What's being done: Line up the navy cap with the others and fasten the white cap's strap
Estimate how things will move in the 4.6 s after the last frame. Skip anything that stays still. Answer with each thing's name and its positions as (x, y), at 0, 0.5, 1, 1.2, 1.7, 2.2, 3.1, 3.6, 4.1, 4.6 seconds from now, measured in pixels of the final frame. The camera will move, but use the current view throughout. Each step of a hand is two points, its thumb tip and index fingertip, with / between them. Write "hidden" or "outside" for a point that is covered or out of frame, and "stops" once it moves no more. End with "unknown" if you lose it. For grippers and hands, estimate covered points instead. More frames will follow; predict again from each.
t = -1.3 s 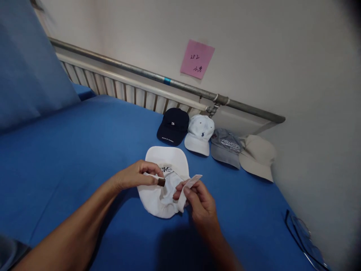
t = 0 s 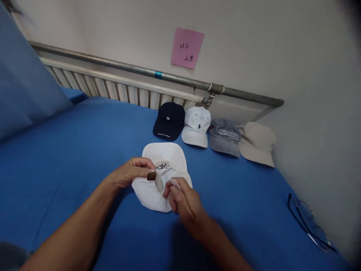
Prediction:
left hand: (154, 173)/(152, 174) (157, 183)/(158, 183) (157, 181)/(158, 181) (156, 181)/(157, 182) (157, 183)/(157, 185) (157, 185)/(156, 187) (159, 184)/(155, 185) (160, 185)/(155, 186) (161, 186)/(157, 186) (161, 183)/(156, 185)
right hand: (171, 185)/(163, 187) (168, 185)/(164, 200) (168, 183)/(165, 191) (168, 185)/(168, 197) (166, 188)/(166, 200) (165, 188)/(166, 201) (165, 191)/(166, 197) (164, 192)/(165, 199) (165, 193)/(163, 197) (168, 196)/(164, 196)

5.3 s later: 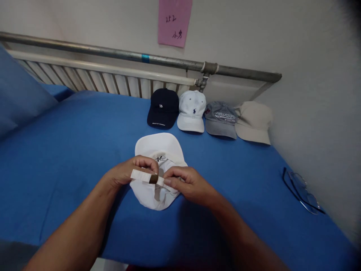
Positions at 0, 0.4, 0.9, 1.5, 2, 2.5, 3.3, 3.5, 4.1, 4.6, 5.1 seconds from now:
left hand: (157, 176)/(153, 178) (158, 177)/(153, 179) (153, 169)/(150, 171) (157, 173)/(153, 175) (161, 175)/(156, 177) (153, 156)/(159, 163) (149, 153)/(161, 168) (154, 167)/(159, 173) (156, 180)/(155, 181) (158, 180)/(155, 181) (161, 177)/(158, 179)
right hand: (165, 181)/(163, 186) (163, 181)/(164, 188) (177, 176)/(172, 172) (180, 180)/(174, 176) (163, 184)/(166, 188) (166, 176)/(170, 185) (167, 177)/(170, 185) (167, 179)/(169, 188) (161, 184)/(165, 189) (160, 182)/(167, 190) (163, 178)/(169, 187)

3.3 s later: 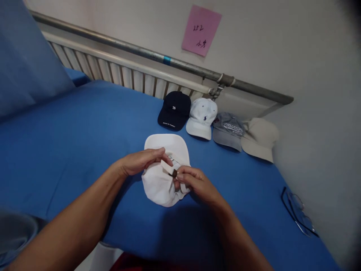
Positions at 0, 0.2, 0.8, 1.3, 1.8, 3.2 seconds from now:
white CK baseball cap: (166, 169) (168, 169) (167, 169) (168, 169) (168, 169) (163, 179)
left hand: (166, 149)/(171, 165) (168, 163)/(169, 170) (167, 176)/(164, 177) (169, 176)/(164, 177) (172, 174)/(167, 176) (152, 163)/(151, 164)
right hand: (177, 175)/(178, 183) (176, 177)/(177, 186) (170, 180)/(172, 186) (170, 179)/(175, 188) (172, 175)/(177, 184) (188, 194)/(186, 192)

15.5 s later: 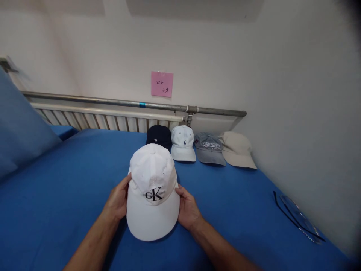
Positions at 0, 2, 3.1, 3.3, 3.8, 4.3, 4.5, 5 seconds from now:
white CK baseball cap: (153, 193) (153, 214) (155, 209) (155, 209) (156, 208) (155, 206) (155, 193) (147, 186)
left hand: (136, 176)/(141, 172) (147, 188)/(149, 186) (144, 183)/(149, 183) (144, 182)/(150, 183) (145, 183)/(151, 184) (143, 181)/(147, 180) (138, 178)/(143, 173) (125, 173)/(129, 170)
right hand: (174, 187)/(171, 183) (188, 172)/(170, 173) (189, 175)/(169, 175) (186, 176)/(167, 177) (188, 174)/(169, 176) (185, 176)/(170, 175) (182, 177)/(170, 179) (167, 194)/(165, 188)

